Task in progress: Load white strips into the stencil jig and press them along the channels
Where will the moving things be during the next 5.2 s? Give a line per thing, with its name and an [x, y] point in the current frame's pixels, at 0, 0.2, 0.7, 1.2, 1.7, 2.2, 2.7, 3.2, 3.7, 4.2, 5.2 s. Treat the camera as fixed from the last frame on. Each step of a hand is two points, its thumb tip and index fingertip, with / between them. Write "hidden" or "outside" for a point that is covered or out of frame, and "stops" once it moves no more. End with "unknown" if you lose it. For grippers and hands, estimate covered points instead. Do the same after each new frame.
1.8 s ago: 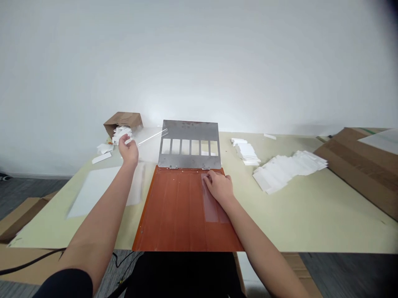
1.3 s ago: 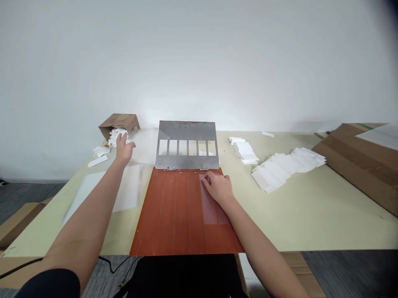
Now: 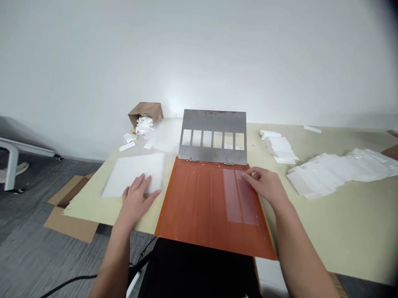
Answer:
clear plastic backing sheet: [134, 174] [135, 174] [156, 171] [164, 189] [157, 193] [148, 198] [146, 202] [147, 200] [156, 200] [162, 197] [182, 188]
left hand: [157, 190]/[151, 177] [155, 191]/[154, 180] [160, 202]/[161, 190] [169, 211]/[170, 211] [176, 214]/[174, 210] [179, 219]/[174, 216] [184, 221]/[179, 218] [189, 220]/[183, 217] [193, 219]/[188, 217] [193, 219]/[191, 219] [191, 213]/[190, 192]
right hand: [244, 174]/[247, 177] [244, 173]/[246, 176] [186, 211]/[185, 194] [176, 217]/[178, 199] [183, 219]/[179, 211] [185, 224]/[179, 218] [192, 222]/[184, 225] [192, 223]/[187, 225] [197, 223]/[191, 224] [197, 221]/[193, 226] [208, 207]/[204, 212]

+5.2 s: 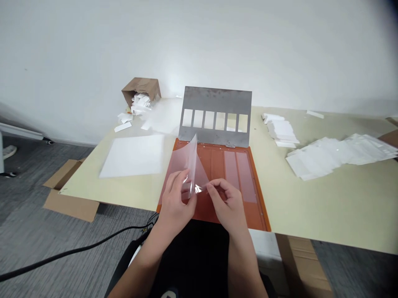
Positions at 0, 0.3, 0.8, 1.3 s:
translucent white film strip: [200, 171] [202, 171] [207, 169] [217, 173]
left hand: [192, 191]/[192, 171] [190, 189]/[185, 168] [194, 187]/[181, 166] unknown
right hand: [209, 185]/[206, 190] [211, 184]/[209, 188] [217, 190]/[215, 193] [225, 196]/[224, 200]

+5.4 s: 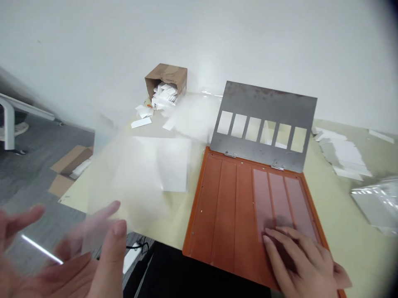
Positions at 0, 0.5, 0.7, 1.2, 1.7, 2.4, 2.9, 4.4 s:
clear plastic backing sheet: hidden hidden hidden [163, 215] [227, 203] [232, 206] [228, 205] [229, 194]
right hand: [271, 247]/[266, 235] [203, 236]/[198, 222] [213, 236]/[205, 221] [203, 259]/[192, 246] [241, 256]/[246, 250] [256, 236]/[249, 239] [260, 235]/[253, 237] [260, 245]/[258, 247]

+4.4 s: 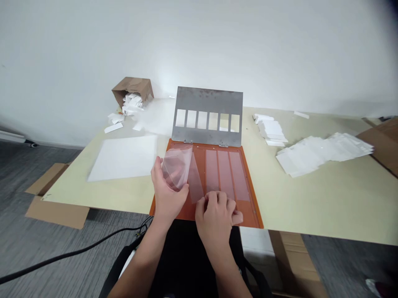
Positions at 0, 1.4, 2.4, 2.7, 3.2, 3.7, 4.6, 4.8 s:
clear plastic backing sheet: [176, 166] [151, 164] [160, 166] [158, 171] [155, 168] [154, 166] [164, 166] [164, 166]
translucent white film strip: hidden hidden hidden [174, 178] [172, 174] [172, 174] [185, 173] [186, 173]
left hand: [187, 184]/[161, 157] [172, 182]/[149, 161] [163, 184]/[167, 176] [176, 200]/[156, 164] [167, 195]/[143, 162] [163, 190]/[137, 161] [173, 183]/[150, 158] [173, 182]/[149, 157]
right hand: [206, 200]/[206, 203] [191, 193]/[193, 183] [181, 191]/[179, 196] [183, 189]/[182, 195] [182, 190]/[180, 196] [185, 192]/[183, 198] [191, 195]/[190, 201] [191, 195]/[190, 201]

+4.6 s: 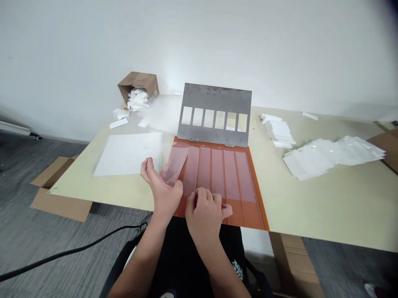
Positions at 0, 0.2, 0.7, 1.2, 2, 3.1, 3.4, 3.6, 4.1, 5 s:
clear plastic backing sheet: [170, 164] [171, 164] [165, 160] [151, 159] [154, 161] [158, 160] [151, 160] [149, 162] [145, 166] [145, 161]
left hand: [179, 181]/[156, 155] [179, 180]/[155, 154] [176, 178]/[151, 154] [168, 177]/[135, 154] [171, 185]/[133, 155] [177, 188]/[143, 161] [174, 188]/[134, 160] [176, 191]/[130, 160] [167, 188]/[119, 158] [165, 181]/[114, 158]
right hand: [196, 194]/[195, 200] [196, 194]/[195, 200] [196, 195]/[194, 200] [185, 196]/[185, 191] [187, 191]/[187, 184] [177, 186]/[175, 192] [177, 183]/[176, 190] [178, 183]/[176, 190] [179, 183]/[177, 190] [183, 188]/[181, 196]

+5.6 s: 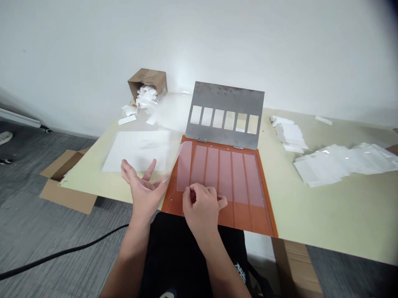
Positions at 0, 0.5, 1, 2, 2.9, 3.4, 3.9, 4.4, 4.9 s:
gray slotted metal stencil lid: [225, 116] [225, 116] [225, 116] [225, 116] [225, 116] [224, 113] [221, 116] [241, 109] [238, 147]
clear plastic backing sheet: [153, 158] [152, 159] [151, 159] [138, 156] [135, 151] stops
left hand: [173, 178]/[125, 153] [171, 176]/[125, 153] [172, 174]/[124, 153] [157, 172]/[109, 158] [174, 187]/[177, 177] [183, 216]/[187, 185] [180, 216]/[187, 184] [195, 221]/[203, 195] [227, 229]/[231, 197]
right hand: [190, 190]/[188, 198] [191, 191]/[188, 198] [190, 192]/[187, 200] [186, 191]/[184, 188] [211, 189]/[205, 180] [243, 100]/[239, 92] [223, 82]/[230, 81] [251, 68]/[254, 66] [245, 144]/[239, 132]

